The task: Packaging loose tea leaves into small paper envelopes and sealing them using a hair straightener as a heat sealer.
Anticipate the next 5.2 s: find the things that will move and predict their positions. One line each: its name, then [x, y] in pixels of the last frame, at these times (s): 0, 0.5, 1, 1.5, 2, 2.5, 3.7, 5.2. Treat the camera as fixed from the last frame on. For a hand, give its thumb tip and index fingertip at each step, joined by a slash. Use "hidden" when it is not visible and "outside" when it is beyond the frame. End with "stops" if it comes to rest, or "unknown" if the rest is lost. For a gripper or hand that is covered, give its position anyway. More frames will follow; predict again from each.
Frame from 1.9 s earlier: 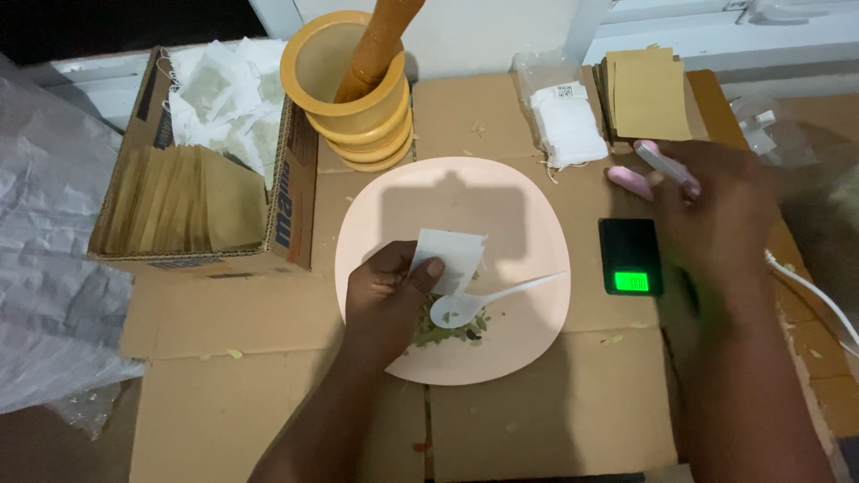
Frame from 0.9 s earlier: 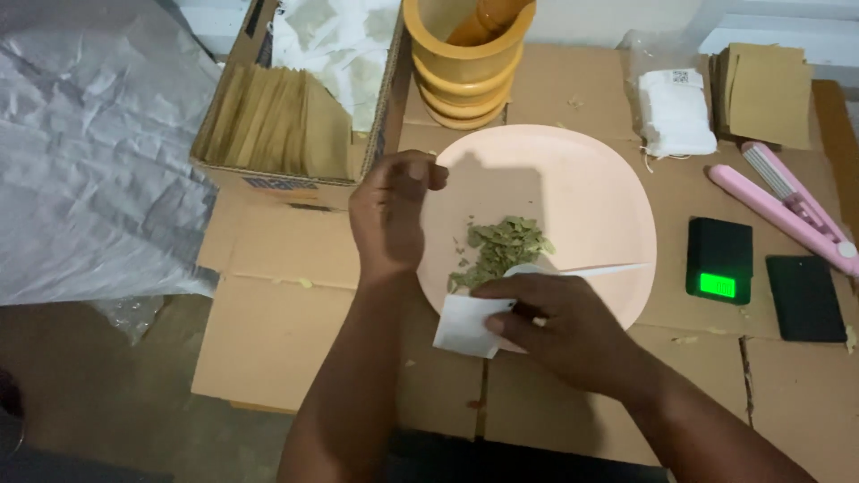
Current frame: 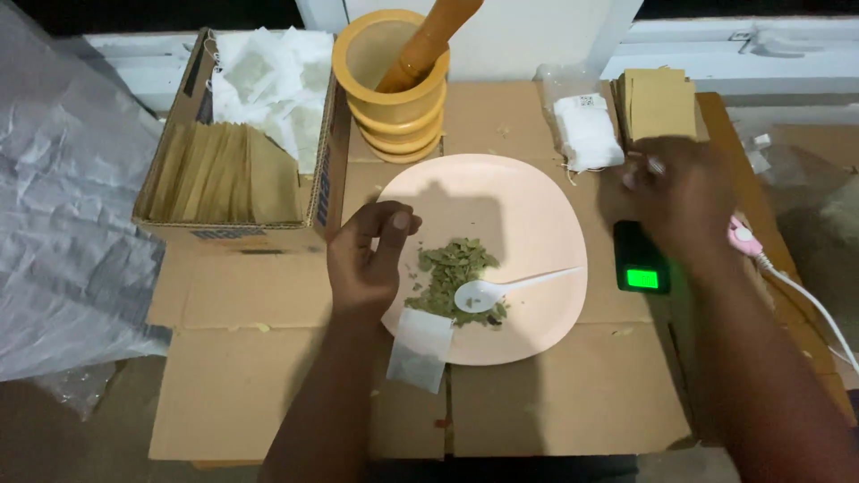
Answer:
brown paper envelope: [662, 105] [662, 108] [576, 150] [470, 235] [475, 241] [477, 241] [453, 206] [454, 201]
left hand: [401, 216]/[412, 223] [405, 216]/[415, 217] [437, 234]/[416, 197] [458, 238]/[451, 218] [464, 243]/[457, 237] [478, 253]/[467, 224] [470, 244]/[469, 217] [471, 248]/[481, 223]
right hand: [639, 170]/[633, 153] [664, 145]/[664, 139] [618, 164]/[614, 157] [493, 236]/[494, 225] [497, 241]/[494, 230] [498, 240]/[491, 228] [491, 224]/[497, 246] [497, 237]/[483, 249]

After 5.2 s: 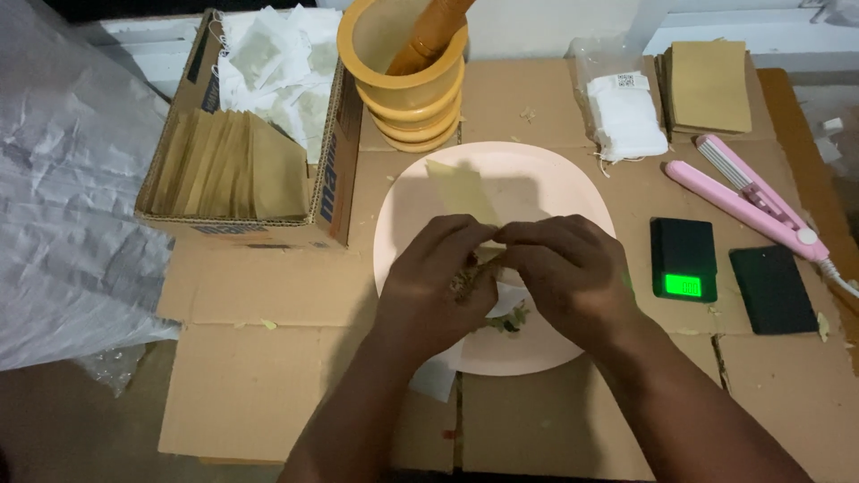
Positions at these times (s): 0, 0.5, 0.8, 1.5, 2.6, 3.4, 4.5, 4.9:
brown paper envelope: [464, 201] [449, 193] [450, 197] [478, 232] [494, 239] [488, 242] [500, 260] [497, 260]
left hand: [483, 254]/[495, 227] [476, 247]/[474, 220] [485, 245]/[487, 224] [456, 238]/[465, 233] [463, 246]/[480, 223] [465, 245]/[480, 220] [470, 244]/[486, 232] [450, 242]/[470, 227]
right hand: [513, 242]/[497, 256] [503, 241]/[494, 243] [507, 233]/[506, 242] [511, 238]/[512, 253] [515, 237]/[519, 251] [512, 241]/[516, 258] [516, 258]/[545, 286] [518, 266]/[523, 189]

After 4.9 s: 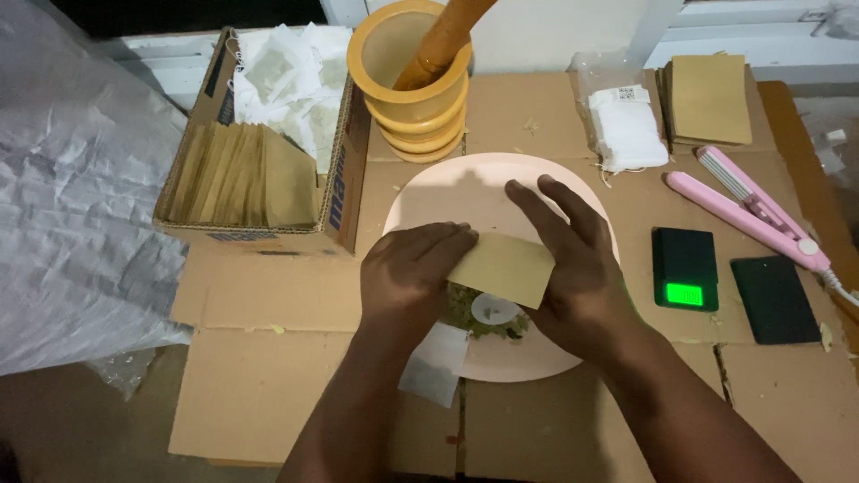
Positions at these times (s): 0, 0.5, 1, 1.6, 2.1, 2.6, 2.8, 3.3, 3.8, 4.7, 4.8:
white filled tea bag: [434, 366] [434, 366] [434, 366] [434, 366] [424, 366] [470, 338] [535, 250] [533, 242] stops
brown paper envelope: [497, 267] [502, 272] [507, 273] [470, 259] [437, 240] [439, 237] [441, 230] [463, 236] [468, 238] stops
left hand: [451, 250]/[469, 236] [464, 285]/[503, 218] [473, 309]/[521, 225] [457, 316]/[486, 211] [413, 279]/[449, 190] [425, 267]/[445, 184] [439, 250]/[440, 182] [446, 259]/[467, 187] [442, 265]/[468, 185] [441, 259]/[469, 184] [448, 262]/[468, 182]
right hand: [517, 273]/[520, 199] [543, 229]/[516, 212] [570, 258]/[522, 215] [552, 253]/[516, 249] [428, 359]/[412, 308] [480, 332]/[480, 320] [550, 239]/[559, 232] [548, 232]/[555, 221] [546, 238]/[554, 221] [535, 240]/[552, 231] [536, 238]/[555, 232]

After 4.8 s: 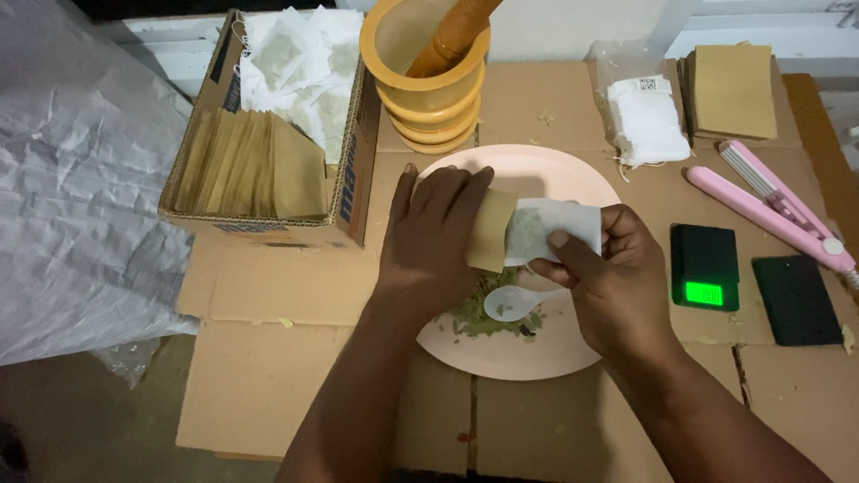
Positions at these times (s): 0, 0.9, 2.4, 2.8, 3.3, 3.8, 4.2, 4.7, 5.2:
white filled tea bag: [552, 235] [546, 239] [557, 243] [557, 242] [558, 241] [547, 246] [539, 287] [566, 292] [492, 310]
brown paper envelope: [489, 231] [495, 233] [512, 237] [513, 239] [519, 242] [502, 241] [500, 263] [513, 234] [457, 237]
left hand: [463, 257]/[487, 174] [470, 255]/[498, 173] [491, 261]/[512, 177] [503, 273]/[513, 180] [508, 268]/[522, 182] [511, 284]/[506, 187] [475, 303]/[519, 213] [476, 249]/[473, 153] [441, 205]/[414, 155]
right hand: [557, 234]/[577, 228] [535, 245]/[565, 238] [541, 248]/[567, 237] [547, 248]/[565, 241] [539, 248]/[556, 245] [550, 260]/[581, 198] [538, 285]/[524, 273] [537, 254]/[575, 251] [527, 286]/[493, 262]

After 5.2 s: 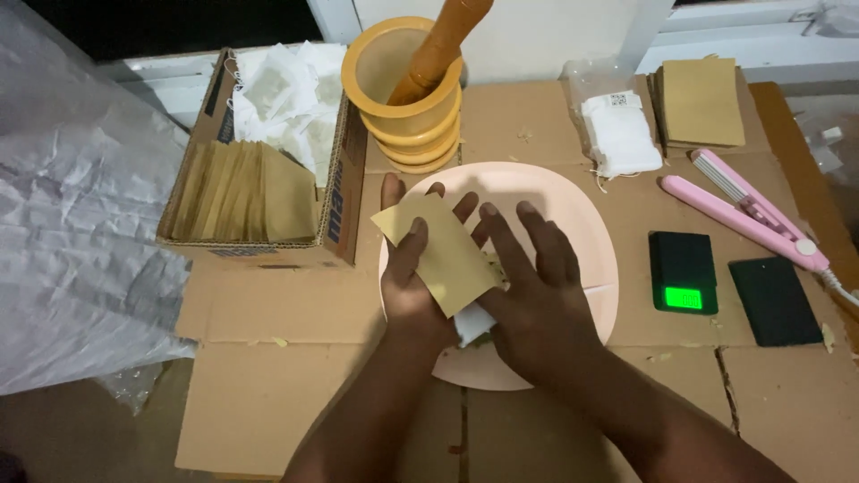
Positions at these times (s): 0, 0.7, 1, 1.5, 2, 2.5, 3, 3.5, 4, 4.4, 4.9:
brown paper envelope: [438, 252] [439, 253] [430, 251] [441, 255] [436, 254] [441, 256] [444, 256] [442, 254] [443, 254] [444, 257] [415, 242]
left hand: [420, 223]/[395, 176] [427, 234]/[417, 179] [390, 217]/[406, 179] [398, 221]/[415, 183] [388, 223]/[411, 186] [397, 222]/[419, 186] [397, 223]/[417, 184] [394, 224]/[415, 184] [396, 223]/[416, 184] [399, 225]/[421, 186] [362, 218]/[388, 191]
right hand: [508, 297]/[474, 275] [516, 281]/[474, 264] [503, 309]/[469, 273] [495, 313]/[469, 271] [480, 322]/[488, 319] [481, 314]/[477, 293] [495, 307]/[471, 263] [498, 299]/[478, 260] [500, 295]/[481, 257] [494, 309]/[470, 260] [496, 300]/[482, 283]

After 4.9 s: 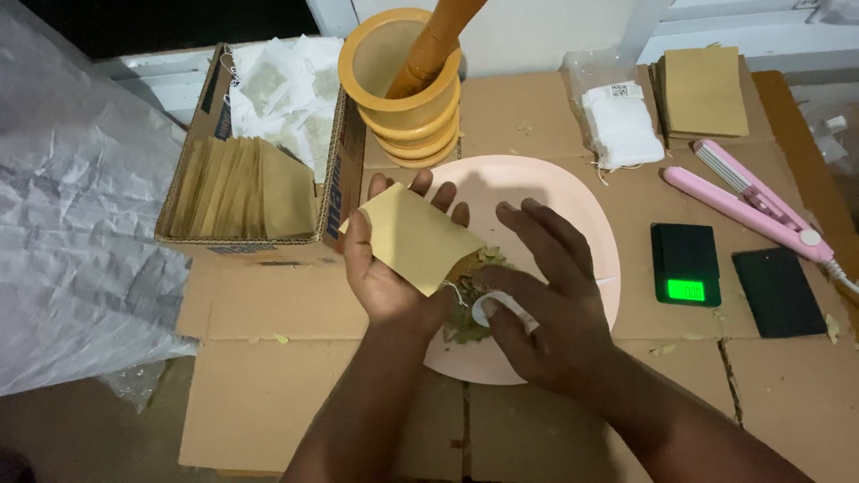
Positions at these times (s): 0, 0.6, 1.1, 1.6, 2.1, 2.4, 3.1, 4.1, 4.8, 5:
brown paper envelope: [413, 237] [423, 241] [433, 242] [428, 241] [426, 239] [424, 239] [426, 240] [516, 265] [511, 268] [517, 263]
left hand: [359, 213]/[385, 186] [368, 214]/[390, 177] [378, 216]/[402, 181] [370, 216]/[395, 181] [371, 216]/[394, 182] [365, 215]/[389, 179] [372, 218]/[388, 179] [506, 251]/[507, 236] [483, 234]/[491, 237] [507, 234]/[510, 227]
right hand: [495, 295]/[482, 278] [482, 280]/[475, 275] [489, 256]/[491, 268] [495, 278]/[467, 273] [507, 270]/[472, 267] [508, 273]/[467, 266] [494, 286]/[474, 274] [534, 253]/[554, 210] [547, 233]/[543, 226] [556, 229]/[554, 222]

